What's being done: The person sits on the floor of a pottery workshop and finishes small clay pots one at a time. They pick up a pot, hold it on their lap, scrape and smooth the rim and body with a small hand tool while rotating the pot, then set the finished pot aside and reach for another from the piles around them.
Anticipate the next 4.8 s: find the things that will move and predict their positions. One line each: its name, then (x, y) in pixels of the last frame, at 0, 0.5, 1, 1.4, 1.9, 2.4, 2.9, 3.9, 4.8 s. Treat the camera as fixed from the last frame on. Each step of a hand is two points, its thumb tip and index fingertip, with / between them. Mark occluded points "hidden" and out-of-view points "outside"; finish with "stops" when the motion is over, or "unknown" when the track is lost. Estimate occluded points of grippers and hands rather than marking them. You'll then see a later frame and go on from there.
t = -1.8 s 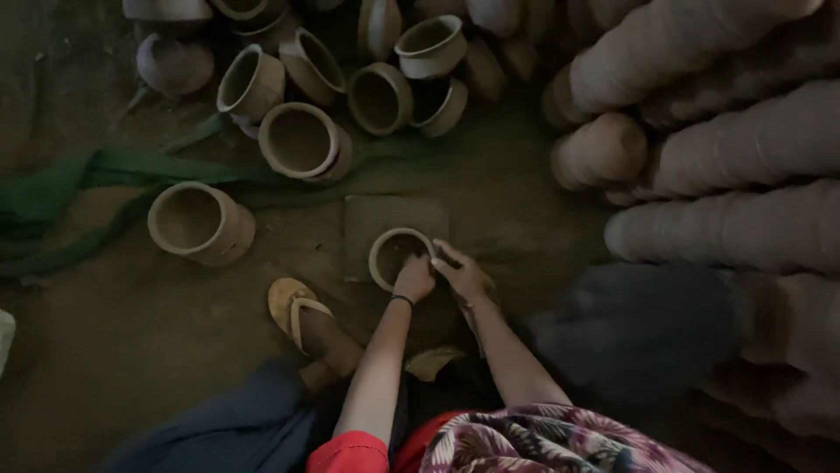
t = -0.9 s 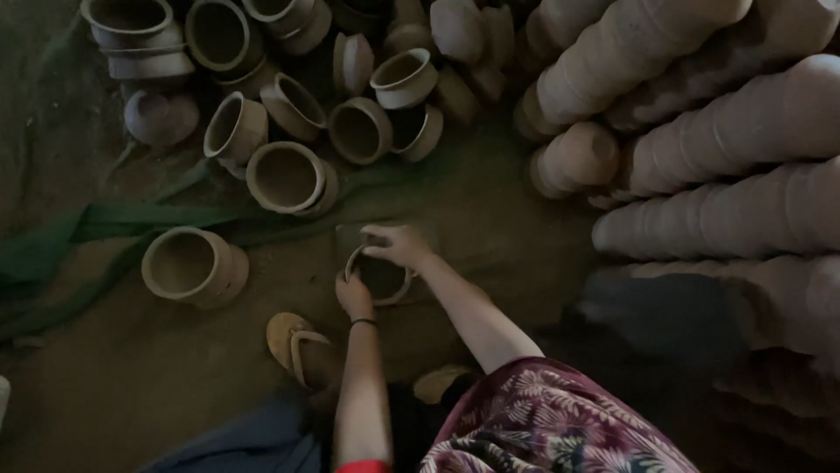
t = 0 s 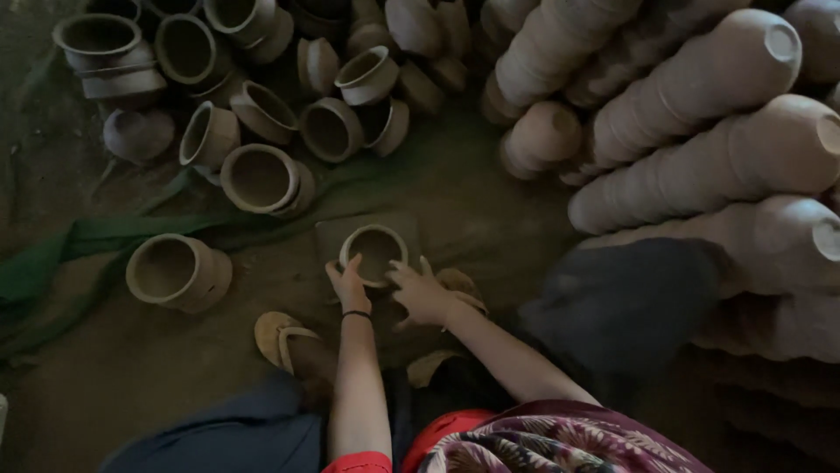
small clay pot: (374, 256) (382, 259) (372, 265) (387, 258) (393, 249) (402, 244) (460, 191) (587, 130) (577, 125)
small ring-shaped scraping tool: hidden (395, 289) (425, 260) (437, 259) (445, 255) (450, 254) (501, 218) (603, 166) (589, 160)
left hand: (357, 256)/(339, 255) (328, 250)/(356, 233) (317, 247)/(346, 224) (346, 247)/(367, 235) (329, 249)/(348, 235) (362, 246)/(374, 234) (401, 246)/(406, 248) (396, 285)/(390, 286) (394, 284)/(388, 284)
right hand: (398, 326)/(402, 298) (380, 311)/(388, 292) (437, 240)/(411, 249) (451, 238)/(419, 244) (462, 236)/(427, 242) (468, 233)/(438, 240) (530, 206)/(493, 194) (635, 161)/(613, 146) (624, 138)/(600, 140)

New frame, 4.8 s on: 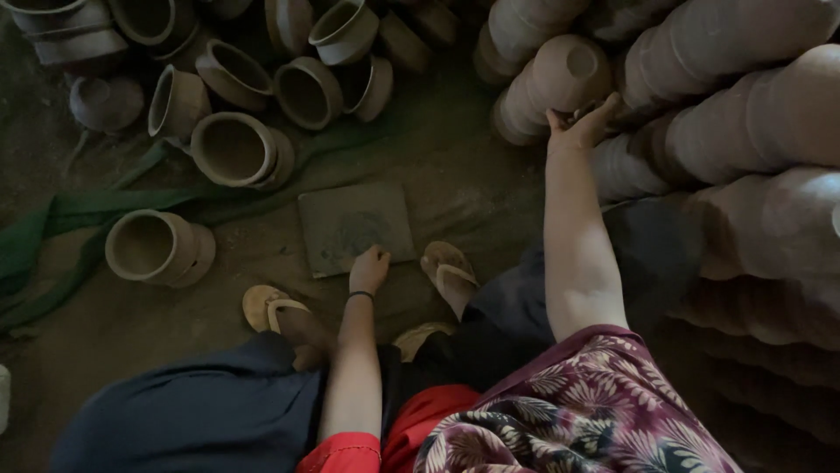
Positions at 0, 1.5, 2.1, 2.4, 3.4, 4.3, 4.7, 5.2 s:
small clay pot: (571, 75) (539, 76) stops
small clay pot with a crack: (308, 93) (308, 93) (331, 168) (326, 194) (348, 264) (348, 297) (379, 313) (382, 304)
small ring-shaped scraping tool: (587, 114) hidden (391, 184) (348, 214) (345, 298) (360, 290) hidden hidden
left hand: (388, 252)/(382, 253) (342, 118)/(316, 105) (277, 161)/(294, 149) (264, 191)/(289, 175) (309, 282)/(338, 250) (288, 365)/(318, 324) (389, 352)/(407, 311) (366, 344)/(394, 312)
right hand: (623, 88)/(600, 92) (354, 227)/(369, 206) (372, 186)/(379, 176) (329, 231)/(345, 192) (344, 297)/(328, 273) (355, 277)/(337, 245) (391, 300)/(362, 276) (372, 252)/(352, 241)

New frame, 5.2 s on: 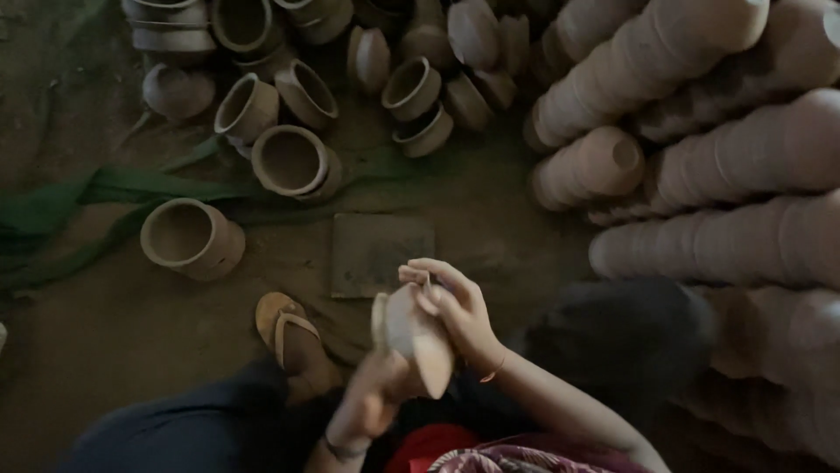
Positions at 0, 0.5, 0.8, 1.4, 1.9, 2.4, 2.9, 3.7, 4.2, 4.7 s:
small clay pot with a crack: (413, 339) (415, 350) (445, 355) (398, 352) (400, 356) (400, 352) (418, 333) (403, 338) (372, 323) (389, 320)
small ring-shaped scraping tool: hidden hidden hidden (464, 383) (467, 388) (450, 369) (470, 286) (463, 343) (436, 310) (432, 360)
left hand: (399, 379)/(428, 351) (448, 417)/(457, 376) (460, 423)/(472, 379) (332, 342)/(395, 321) (380, 413)/(423, 366) (434, 445)/(454, 411) (383, 380)/(385, 350) (380, 363)/(367, 329) (331, 324)/(364, 303) (339, 322)/(376, 300)
right hand: (430, 291)/(407, 275) (437, 300)/(397, 302) (433, 286)/(402, 298) (487, 418)/(462, 330) (485, 420)/(460, 351) (469, 390)/(444, 315) (484, 301)/(456, 252) (448, 372)/(430, 334) (426, 368)/(411, 293) (419, 378)/(415, 326)

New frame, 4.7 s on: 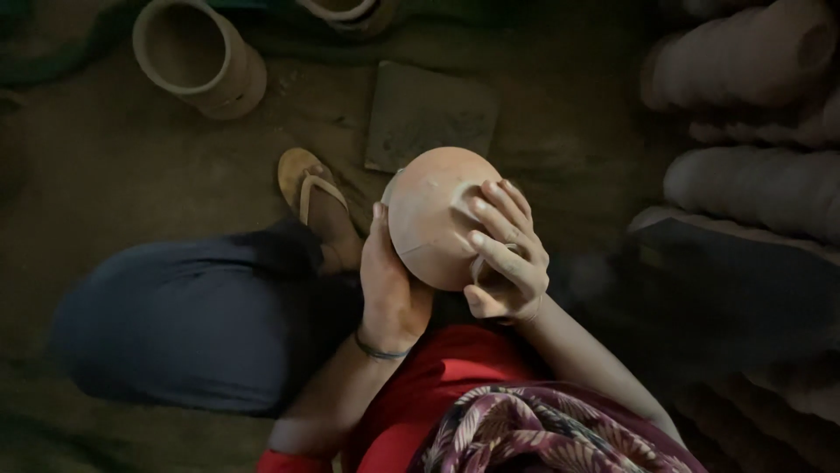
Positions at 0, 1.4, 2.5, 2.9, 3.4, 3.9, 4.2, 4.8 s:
small clay pot with a crack: (445, 218) (485, 256) (469, 239) (478, 232) (452, 234) (430, 221) (433, 228) (431, 219)
small ring-shaped scraping tool: (488, 273) (577, 205) (506, 158) (553, 225) (478, 268) (502, 295) (480, 291) (494, 286)
left hand: (375, 208)/(419, 189) (439, 260)/(430, 272) (435, 233)/(437, 186) (432, 216)/(434, 244) (423, 234)/(431, 264) (381, 219)/(389, 256) (393, 227)/(396, 259) (372, 211)/(386, 250)
right hand: (468, 289)/(475, 230) (569, 219)/(567, 142) (514, 154)/(477, 147) (518, 242)/(546, 163) (436, 260)/(479, 213) (474, 285)/(499, 240) (451, 293)/(481, 240) (463, 276)/(489, 230)

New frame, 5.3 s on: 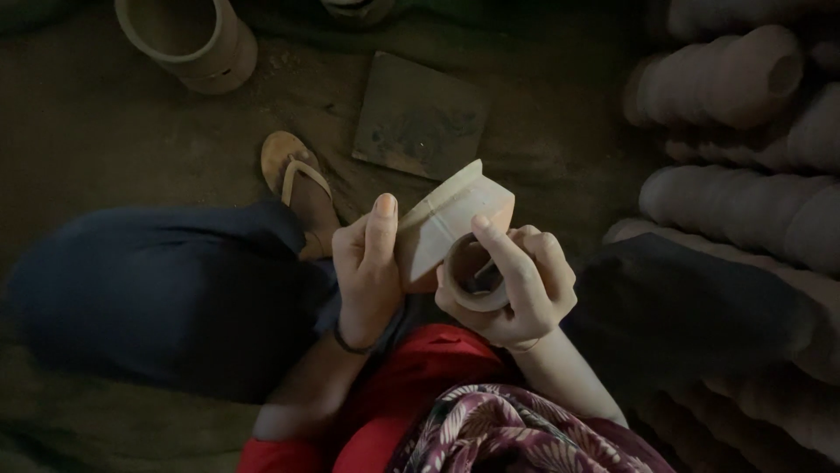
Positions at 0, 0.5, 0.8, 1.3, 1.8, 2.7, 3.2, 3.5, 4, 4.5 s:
small clay pot with a crack: (449, 226) (453, 232) (491, 254) (462, 241) (468, 234) (468, 236) (460, 231) (459, 228) (444, 207) (452, 216)
small ring-shaped scraping tool: (478, 272) (467, 260) (487, 268) (524, 282) (493, 270) (503, 286) (486, 263) (486, 264) (529, 290) (470, 259)
left hand: (379, 200)/(397, 248) (387, 215)/(394, 224) (446, 267)/(439, 269) (455, 243)/(430, 269) (442, 235)/(441, 262) (436, 228)/(429, 262) (437, 233)/(439, 263) (434, 229)/(429, 263) (395, 204)/(390, 241) (429, 225)/(422, 253)
right hand: (451, 260)/(487, 220) (451, 243)/(480, 205) (504, 179)/(477, 159) (488, 301)/(549, 230) (461, 266)/(505, 224) (462, 283)/(515, 236) (451, 261)/(490, 217) (452, 258)/(489, 216) (489, 288)/(527, 245) (435, 254)/(480, 205)

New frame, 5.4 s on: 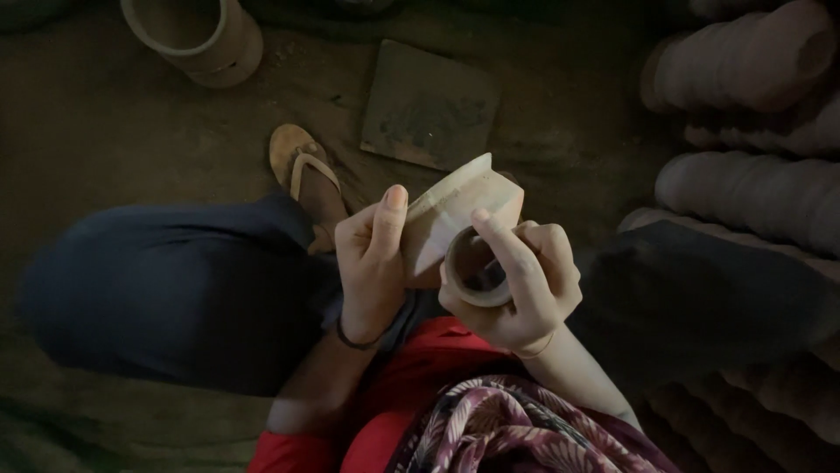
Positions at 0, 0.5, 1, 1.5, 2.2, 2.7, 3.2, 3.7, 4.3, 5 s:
small clay pot with a crack: (457, 221) (459, 214) (460, 221) (462, 228) (453, 232) (457, 192) (477, 232) (457, 216) (438, 205) (431, 191)
small ring-shaped scraping tool: (479, 265) (509, 299) (478, 258) (477, 258) (458, 233) (545, 274) (542, 249) (539, 224) hidden hidden
left hand: (393, 191)/(404, 241) (369, 174)/(424, 189) (388, 184)/(423, 215) (387, 190)/(429, 217) (391, 216)/(394, 210) (414, 208)/(366, 155) (434, 298)/(427, 273) (403, 189)/(430, 176) (398, 211)/(428, 193) (414, 229)/(394, 189)
right hand: (451, 258)/(489, 213) (479, 290)/(516, 262) (441, 256)/(481, 216) (446, 253)/(477, 216) (429, 248)/(457, 203) (512, 291)/(558, 227) (523, 157)/(515, 158) (507, 217)/(528, 167) (474, 214)/(473, 177) (434, 204)/(434, 170)

